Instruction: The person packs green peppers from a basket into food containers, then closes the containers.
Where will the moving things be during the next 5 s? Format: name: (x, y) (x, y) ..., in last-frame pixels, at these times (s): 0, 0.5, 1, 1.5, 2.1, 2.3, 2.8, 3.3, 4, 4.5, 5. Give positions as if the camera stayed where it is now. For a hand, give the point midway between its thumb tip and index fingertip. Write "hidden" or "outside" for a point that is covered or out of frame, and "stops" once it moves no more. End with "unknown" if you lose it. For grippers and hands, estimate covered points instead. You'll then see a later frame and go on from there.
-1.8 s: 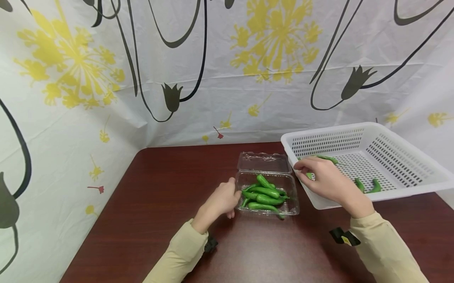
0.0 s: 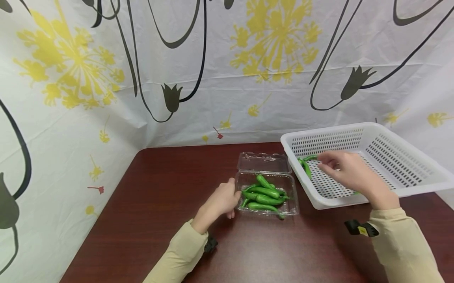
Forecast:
right hand: (322, 164) (328, 163) (333, 162) (339, 163) (344, 164) (346, 165) (349, 166) (351, 168) (355, 171) (357, 174) (357, 177)

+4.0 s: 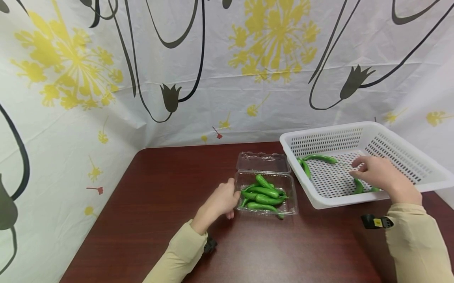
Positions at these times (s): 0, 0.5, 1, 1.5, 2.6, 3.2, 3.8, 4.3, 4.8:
curved green pepper: (359, 186) (359, 186) (359, 186) (359, 186) (357, 191) (356, 191) (358, 178) (354, 167) (352, 162)
right hand: (354, 171) (356, 174) (356, 177) (359, 180) (356, 188) (354, 187) (356, 179) (357, 170) (357, 163)

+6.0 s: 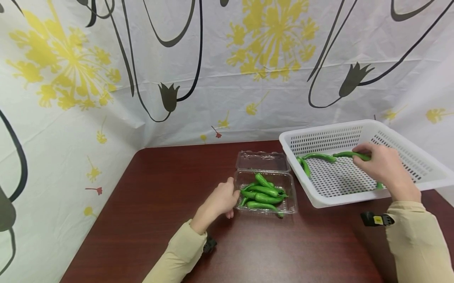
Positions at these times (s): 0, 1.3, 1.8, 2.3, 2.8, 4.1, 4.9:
curved green pepper: (353, 154) (347, 150) (342, 150) (336, 150) (327, 153) (312, 157) (302, 161)
right hand: (358, 154) (353, 151) (348, 151) (341, 151) (332, 153) (317, 158) (306, 162)

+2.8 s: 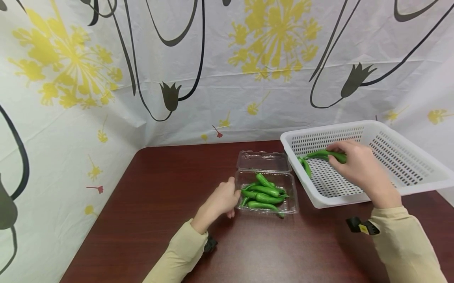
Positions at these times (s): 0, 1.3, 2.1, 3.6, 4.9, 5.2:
curved green pepper: (328, 153) (313, 157) (303, 161) (285, 172) (271, 184) (268, 187)
right hand: (333, 153) (318, 158) (308, 162) (289, 172) (275, 185) (273, 188)

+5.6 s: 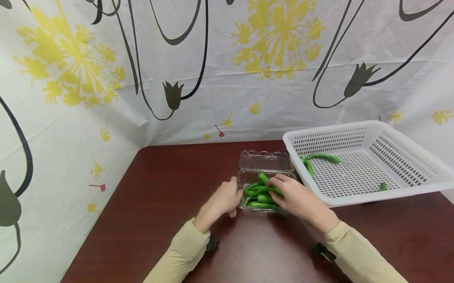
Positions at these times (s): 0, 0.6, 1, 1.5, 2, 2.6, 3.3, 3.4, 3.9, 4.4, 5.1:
right hand: (272, 190) (271, 191) (270, 192) (268, 193) (268, 192) (268, 194) (271, 196) (271, 195) (276, 189) (279, 184) (287, 177)

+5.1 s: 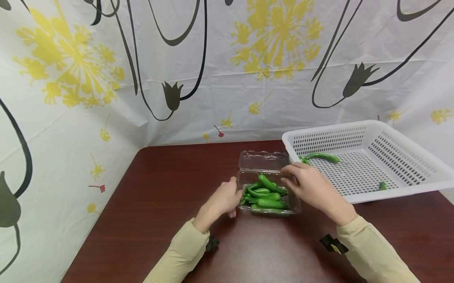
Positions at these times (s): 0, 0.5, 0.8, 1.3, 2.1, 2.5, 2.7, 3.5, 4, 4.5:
right hand: (286, 177) (292, 173) (296, 171) (301, 168) (306, 168) (311, 167) (313, 166) (322, 163) (329, 161) (333, 161)

